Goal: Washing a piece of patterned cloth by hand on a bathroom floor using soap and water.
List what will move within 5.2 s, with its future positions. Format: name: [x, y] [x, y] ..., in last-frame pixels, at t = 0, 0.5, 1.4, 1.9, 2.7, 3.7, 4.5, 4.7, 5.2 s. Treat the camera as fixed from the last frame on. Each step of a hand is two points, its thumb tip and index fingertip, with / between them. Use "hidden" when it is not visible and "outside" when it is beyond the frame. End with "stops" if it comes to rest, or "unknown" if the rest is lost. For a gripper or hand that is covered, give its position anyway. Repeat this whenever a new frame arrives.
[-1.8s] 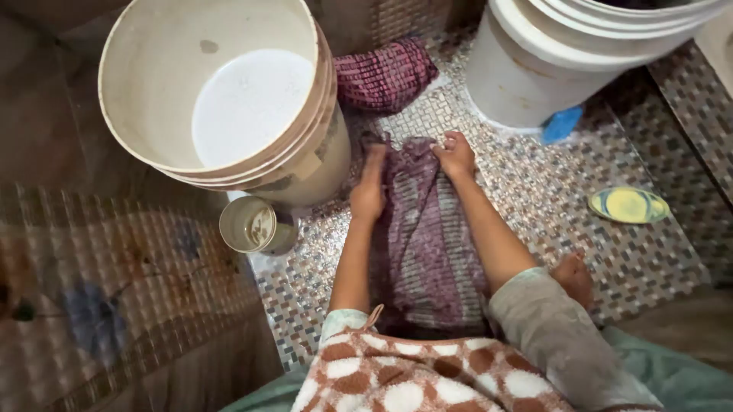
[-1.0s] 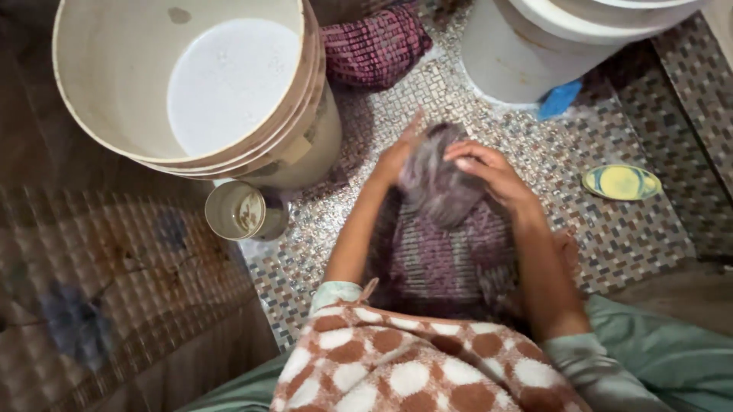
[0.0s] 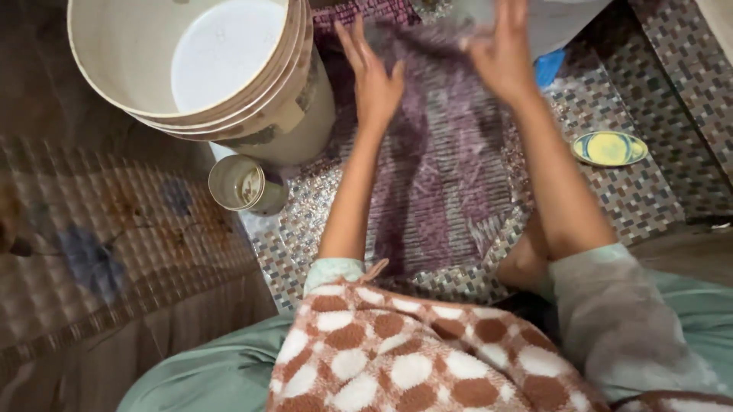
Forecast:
purple and grey striped knit cloth: [433, 149] [415, 158] [418, 154] [414, 137] [412, 143] [415, 142] [401, 140] stops
blue soap bar: [549, 69] [549, 69] [549, 69] [549, 69] [549, 69] [549, 69] [535, 96] [437, 149] [410, 177]
left hand: [403, 60]/[355, 18] [406, 220]/[373, 196] [418, 225]/[388, 196] [409, 199]/[382, 167] [401, 221]/[372, 195] [432, 200]/[416, 170] [428, 199]/[395, 171] [415, 222]/[370, 202] [417, 235]/[354, 226]
right hand: [471, 43]/outside [440, 205]/[456, 175] [432, 209]/[437, 182] [426, 181]/[432, 152] [480, 203]/[476, 180] [437, 197]/[430, 173] [522, 110]/[562, 96] [439, 173]/[460, 139] [421, 184]/[424, 171]

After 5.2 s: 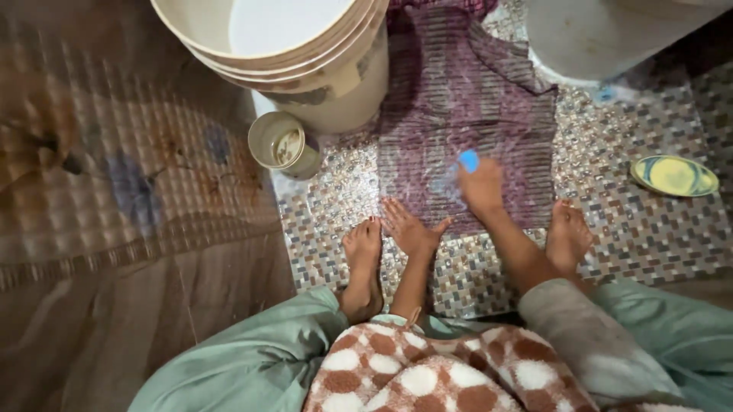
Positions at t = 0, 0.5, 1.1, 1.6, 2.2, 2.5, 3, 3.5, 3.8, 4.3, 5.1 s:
blue soap bar: [468, 162] [444, 179] [402, 140] [399, 177] [449, 194] [514, 175] [486, 152] [588, 99] [614, 91] [624, 67] [624, 68]
left hand: [452, 221]/[389, 199] [452, 219]/[386, 196] [452, 215]/[385, 195] [443, 216]/[383, 196] [443, 220]/[392, 186] [447, 221]/[391, 187] [443, 228]/[425, 166] [441, 228]/[422, 166] [442, 227]/[422, 165] [441, 226]/[422, 164] [444, 204]/[427, 170]
right hand: [466, 168]/[473, 154] [444, 197]/[434, 179] [400, 164]/[399, 148] [405, 189]/[395, 177] [447, 203]/[442, 186] [492, 181]/[501, 161] [472, 167]/[477, 153] [590, 102]/[584, 97] [593, 106]/[633, 91] [613, 76]/[669, 71] [464, 174]/[471, 153]

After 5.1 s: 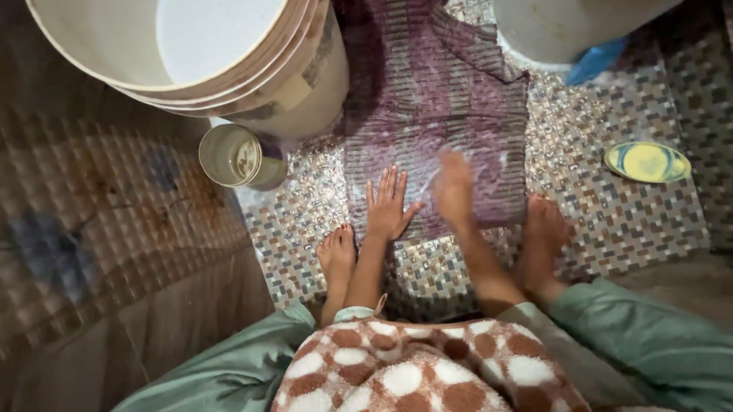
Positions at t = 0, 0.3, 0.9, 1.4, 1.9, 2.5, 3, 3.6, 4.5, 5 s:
left hand: [421, 204]/[402, 170] [402, 204]/[367, 182] [403, 202]/[363, 182] [374, 198]/[357, 183] [355, 193]/[350, 178] [402, 196]/[361, 172] stops
right hand: [439, 173]/[445, 150] [468, 179]/[499, 157] [436, 142]/[469, 123] [445, 182]/[472, 155] [378, 218]/[377, 188] [463, 174]/[492, 148] stops

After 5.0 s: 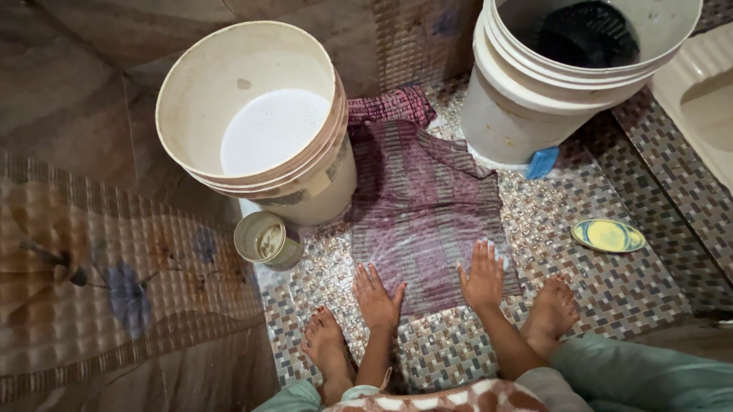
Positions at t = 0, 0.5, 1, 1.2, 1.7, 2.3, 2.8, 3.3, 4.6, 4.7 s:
left hand: [404, 283]/[368, 264] [404, 282]/[368, 264] [404, 282]/[368, 264] [404, 283]/[368, 264] [422, 282]/[410, 258] [409, 271]/[400, 248] [433, 299]/[426, 273] [435, 322]/[416, 288] [437, 301]/[424, 275] [426, 301]/[416, 275]
right hand: [459, 263]/[480, 240] [460, 263]/[479, 240] [459, 262]/[479, 238] [460, 262]/[480, 239] [421, 283]/[425, 253] [441, 260]/[454, 231] [444, 294]/[440, 270] [443, 293]/[450, 269] [444, 278]/[460, 249] [440, 280]/[455, 251]

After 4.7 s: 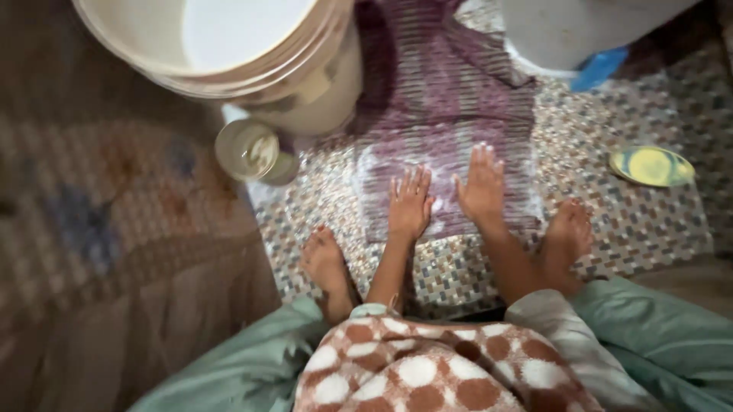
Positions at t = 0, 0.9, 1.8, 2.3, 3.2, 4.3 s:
small plastic tub with label: [257, 153] [278, 131] [421, 209] [349, 169] [305, 167] [305, 167]
yellow oval scrub brush: [651, 166] [651, 166] [651, 166] [651, 166] [651, 166] [539, 150]
left hand: [433, 199]/[427, 170] [302, 130]/[300, 122] [454, 212]/[453, 180] [340, 148]/[338, 153] [401, 173]/[380, 149] [463, 210]/[459, 176]
right hand: [451, 178]/[475, 147] [446, 194]/[467, 165] [472, 145]/[453, 154] [501, 166]/[499, 153] [473, 153]/[494, 127] [498, 163]/[548, 141]

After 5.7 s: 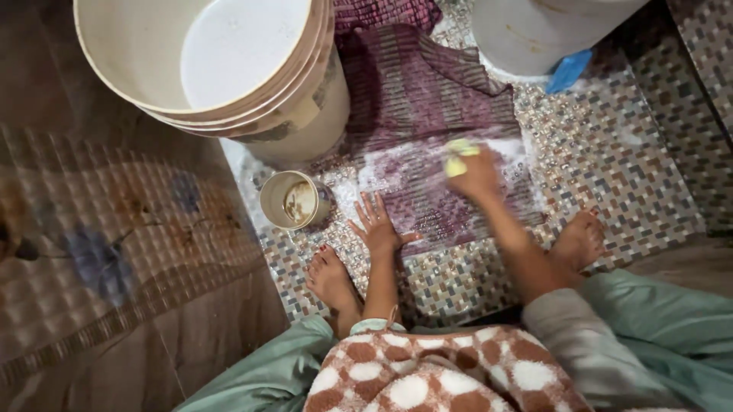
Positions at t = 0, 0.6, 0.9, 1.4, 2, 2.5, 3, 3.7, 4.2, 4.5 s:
purple and grey striped knit cloth: [435, 140] [435, 140] [435, 140] [435, 140] [435, 140] [435, 140] [437, 117] [445, 119] stops
yellow oval scrub brush: [460, 159] [463, 157] [434, 162] [510, 169] [497, 175] [493, 176] [485, 128] [447, 187] [494, 167] [428, 201]
left hand: [423, 240]/[372, 191] [423, 240]/[375, 191] [425, 240]/[375, 191] [427, 238]/[380, 188] [429, 229]/[388, 194] [434, 202]/[414, 169] [430, 170]/[408, 133] [412, 197]/[400, 172] [411, 199]/[399, 170] [401, 198]/[397, 169]
right hand: [447, 185]/[452, 151] [447, 177]/[453, 149] [427, 160]/[444, 150] [481, 184]/[498, 155] [474, 187]/[492, 164] [468, 192]/[487, 162] [467, 147]/[479, 113] [433, 210]/[434, 172] [480, 180]/[482, 158] [422, 217]/[419, 187]

